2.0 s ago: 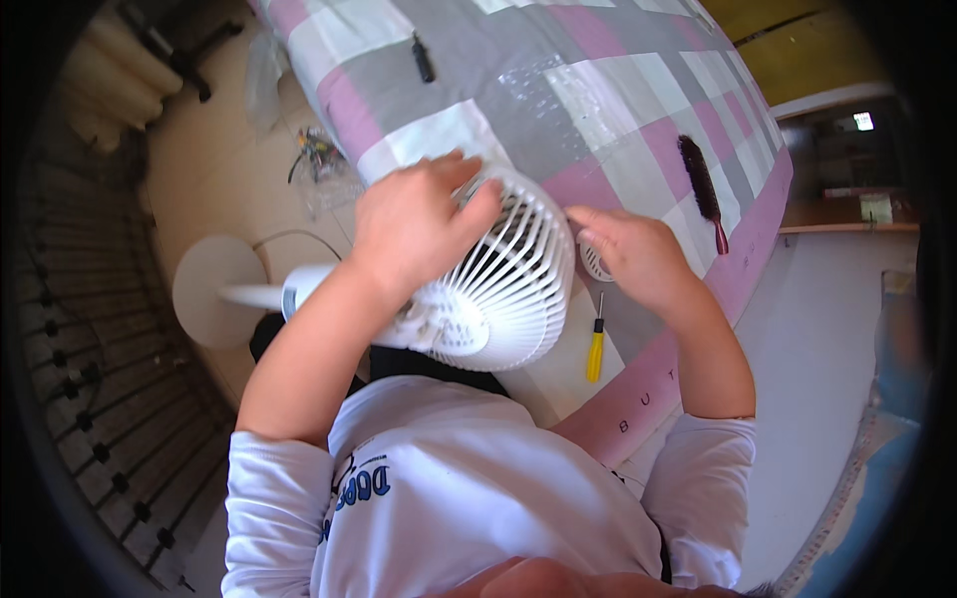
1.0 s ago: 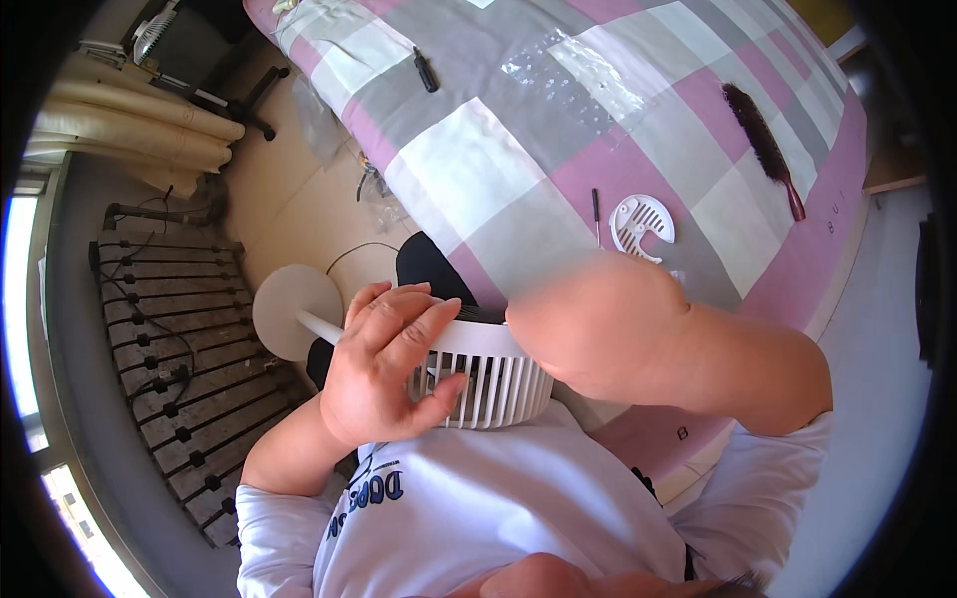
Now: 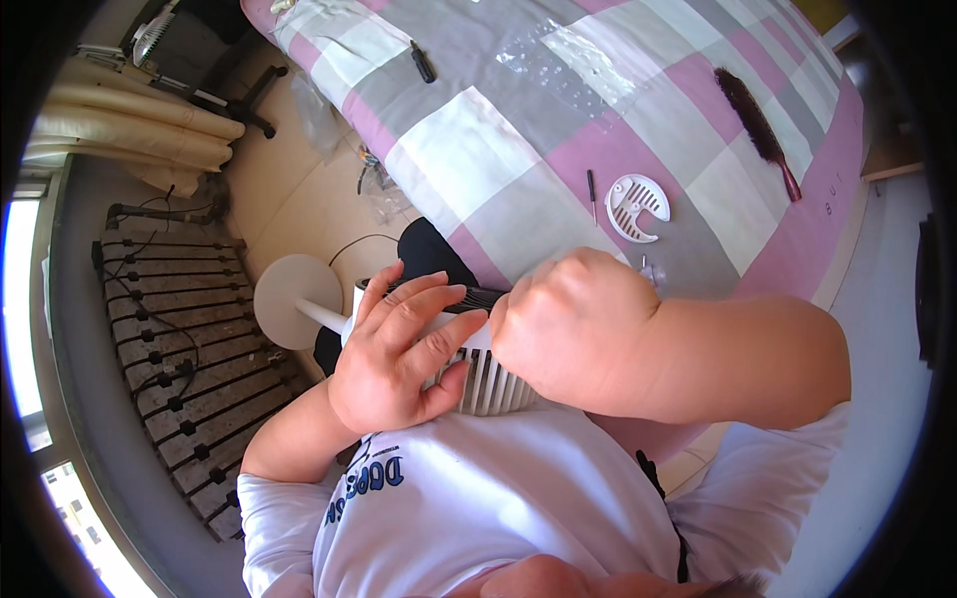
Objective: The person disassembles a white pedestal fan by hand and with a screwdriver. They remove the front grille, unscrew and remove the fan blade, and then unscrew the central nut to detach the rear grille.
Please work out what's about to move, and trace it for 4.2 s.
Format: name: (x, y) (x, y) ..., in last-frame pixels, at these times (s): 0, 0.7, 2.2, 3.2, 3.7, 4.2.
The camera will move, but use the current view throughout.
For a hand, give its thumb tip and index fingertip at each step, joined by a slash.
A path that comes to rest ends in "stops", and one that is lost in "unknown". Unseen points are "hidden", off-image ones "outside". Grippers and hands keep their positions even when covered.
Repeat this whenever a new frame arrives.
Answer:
white pedestal fan: (467, 366) (473, 345) (387, 332) (411, 331) (402, 325) (429, 311)
clear-handled screwdriver: (646, 275) (646, 285) hidden hidden (465, 201) hidden
left hand: (451, 364)/(477, 319) (492, 341)/(473, 289) (527, 339)/(498, 305) (530, 353)/(540, 299) (536, 328)/(564, 274) (542, 319)/(550, 280)
right hand: (544, 341)/(550, 332) (540, 326)/(546, 323) (575, 208)/(546, 201) (442, 295)/(437, 283) (436, 303)/(432, 296) (421, 260)/(416, 249)

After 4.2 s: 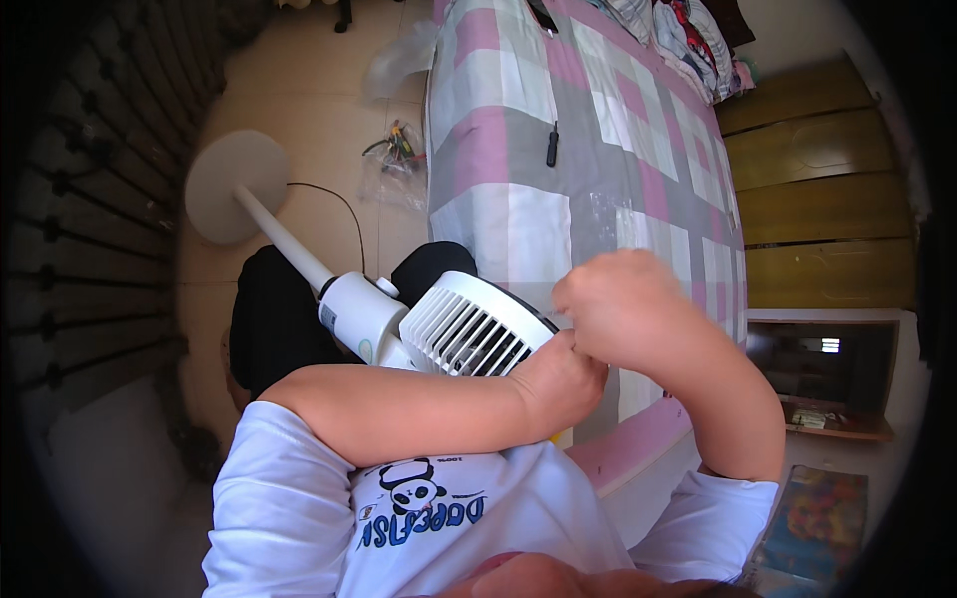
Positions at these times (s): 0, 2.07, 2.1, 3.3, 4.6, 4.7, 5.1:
white pedestal fan: (455, 329) (451, 322) (449, 323) (543, 387) (543, 383) stops
clear-handled screwdriver: hidden (567, 225) (566, 224) hidden (580, 386) stops
left hand: (568, 389)/(580, 367) (598, 371)/(615, 345) (604, 372)/(620, 346) (530, 366)/(564, 350) (513, 366)/(555, 350) (518, 364)/(559, 352) (522, 367)/(562, 355)
right hand: (592, 320)/(590, 311) (534, 290)/(524, 283) (531, 298)/(521, 289) (645, 274)/(639, 270) (579, 411)/(591, 390) (577, 409)/(587, 388) (583, 403)/(587, 393)

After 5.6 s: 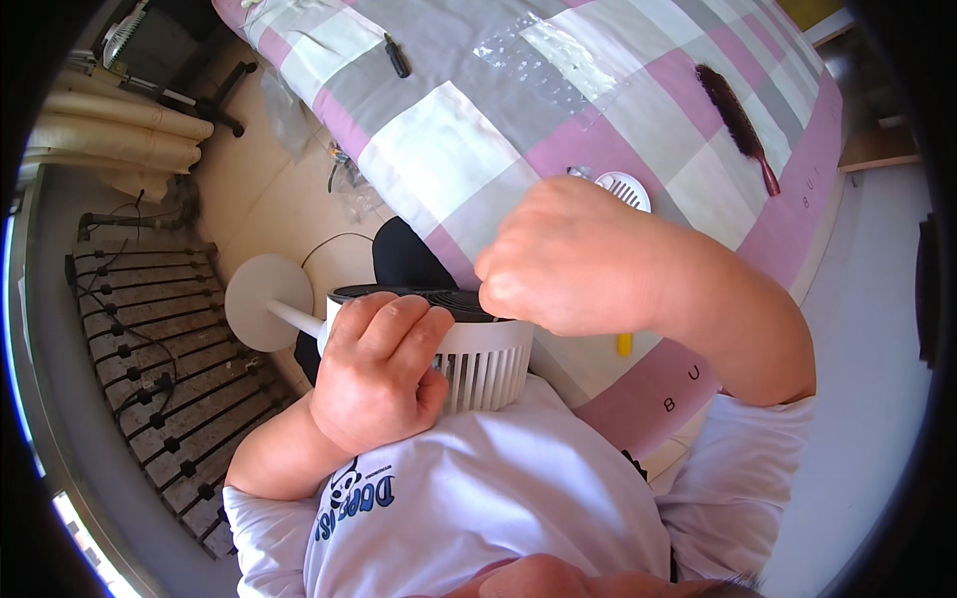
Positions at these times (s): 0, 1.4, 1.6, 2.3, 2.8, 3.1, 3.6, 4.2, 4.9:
white pedestal fan: (456, 351) (448, 357) (449, 350) (444, 345) (420, 335) (416, 330) (414, 335) (423, 346) (428, 344)
clear-handled screwdriver: (576, 178) (568, 205) (605, 267) (583, 342) (562, 364) (559, 363) (562, 361) (561, 359) (584, 355)
left hand: (408, 362)/(444, 320) (408, 363)/(440, 321) (410, 364)/(445, 324) (416, 376)/(442, 335) (424, 392)/(418, 380) (413, 394)/(400, 404) (376, 340)/(360, 306) (404, 349)/(406, 333) (406, 349)/(406, 333)
right hand: (531, 292)/(545, 290) (526, 324)/(526, 321) (521, 357)/(525, 344) (522, 334)/(535, 335) (522, 345)/(537, 351) (521, 346)/(539, 350) (524, 341)/(539, 345) (519, 345)/(544, 346) (526, 345)/(537, 340)

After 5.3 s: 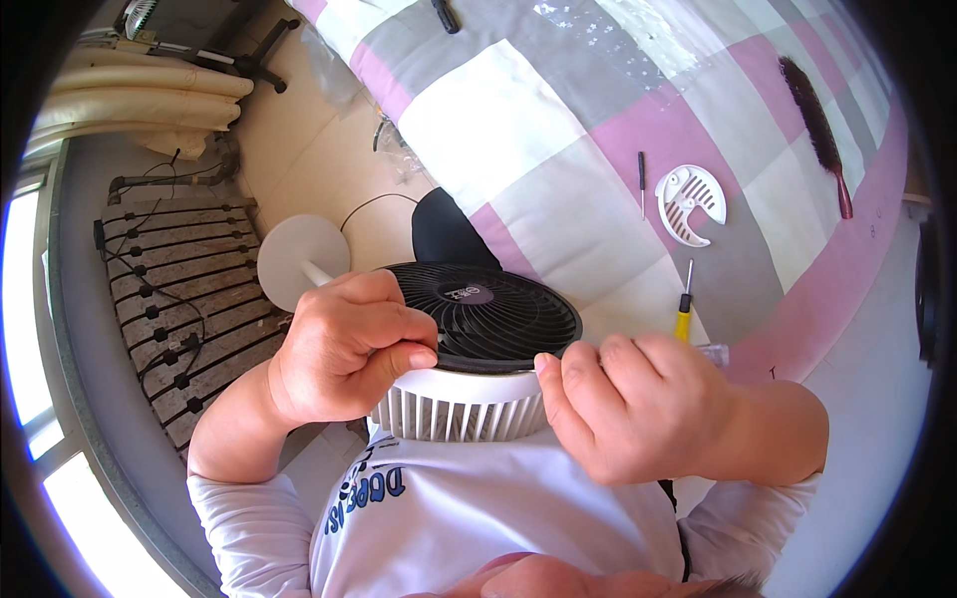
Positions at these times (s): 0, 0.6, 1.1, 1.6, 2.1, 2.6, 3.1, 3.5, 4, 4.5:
white pedestal fan: (464, 359) (463, 371) (457, 375) (478, 364) (466, 315) (471, 314) (449, 337) (439, 337) (426, 344) (436, 340)
clear-handled screwdriver: (643, 360) (674, 321) (627, 380) (613, 403) (616, 388) (611, 393) (619, 390) (630, 360) (583, 311) (610, 281)
left hand: (424, 357)/(428, 344) (432, 352)/(437, 344) (428, 355)/(437, 345) (474, 387)/(492, 359) (466, 375)/(483, 347) (454, 395)/(429, 345) (448, 423)/(450, 405) (433, 405)/(395, 323) (385, 314)/(403, 251) (409, 258)/(429, 208)
right hand: (570, 365)/(582, 363) (580, 379)/(578, 373) (561, 372)/(582, 380) (564, 383)/(587, 390) (567, 370)/(589, 372) (564, 384)/(573, 378) (570, 377)/(586, 381) (581, 348)/(587, 351) (603, 315)/(573, 298) (626, 283)/(596, 271)

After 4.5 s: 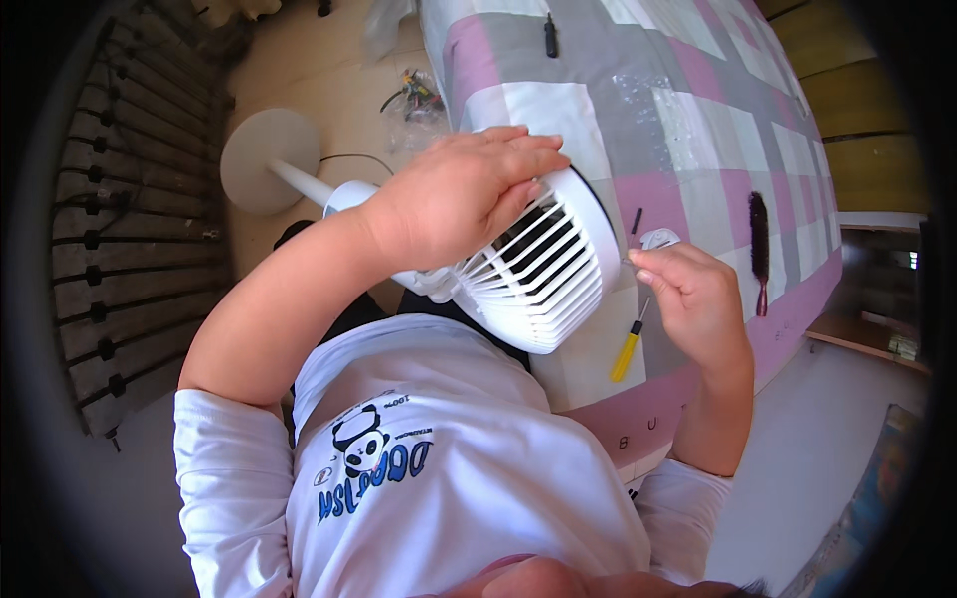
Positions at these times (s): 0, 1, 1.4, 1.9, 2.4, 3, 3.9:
white pedestal fan: (501, 266) (509, 280) (516, 276) (527, 283) (472, 249) (476, 245) (501, 171)
clear-handled screwdriver: (643, 266) (595, 317) (593, 328) (598, 327) (614, 296) (627, 301) (655, 299)
left hand: (528, 185)/(554, 159) (494, 297)/(533, 218) (485, 302)/(506, 224) (479, 292)/(503, 220) (353, 280)/(347, 179) (392, 266)/(392, 221) (396, 229)/(419, 165)
right hand: (651, 272)/(638, 256) (551, 308)/(575, 278) (538, 320)/(567, 284) (550, 325)/(571, 302) (576, 292)/(587, 279) (612, 277)/(611, 266) (649, 279)/(668, 252)

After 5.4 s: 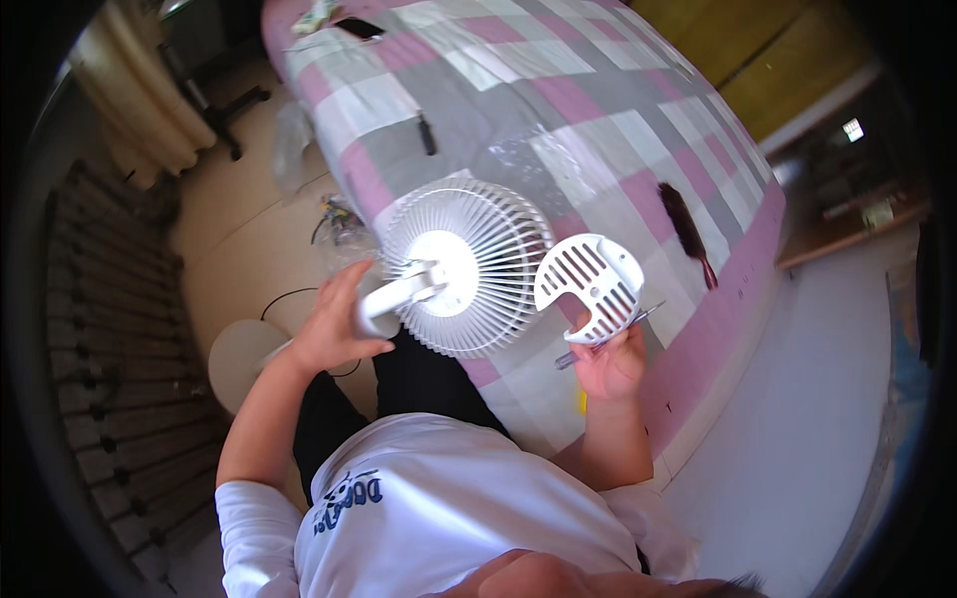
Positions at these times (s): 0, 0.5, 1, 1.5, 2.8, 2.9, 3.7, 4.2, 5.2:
clear-handled screwdriver: (606, 338) (451, 359) (447, 359) (518, 372) (582, 297) (581, 293) (537, 230) stops
white slotted motor cover: (589, 286) (420, 307) (412, 310) (405, 276) (456, 265) (456, 264) (477, 263) (474, 268) (481, 273)
left hand: (383, 349)/(365, 262) (396, 407)/(370, 262) (405, 365)/(385, 268) (402, 324)/(378, 239) (456, 322)/(415, 237) (455, 322)/(415, 237) (466, 311)/(427, 239) (452, 322)/(418, 241) (444, 317)/(420, 248)
right hand: (621, 330)/(603, 298) (416, 368)/(424, 360) (421, 365)/(414, 350) (498, 358)/(492, 344) (545, 290)/(550, 268) (544, 285)/(550, 262) (490, 259)/(522, 203) (489, 262)/(518, 207) (492, 262)/(526, 208)

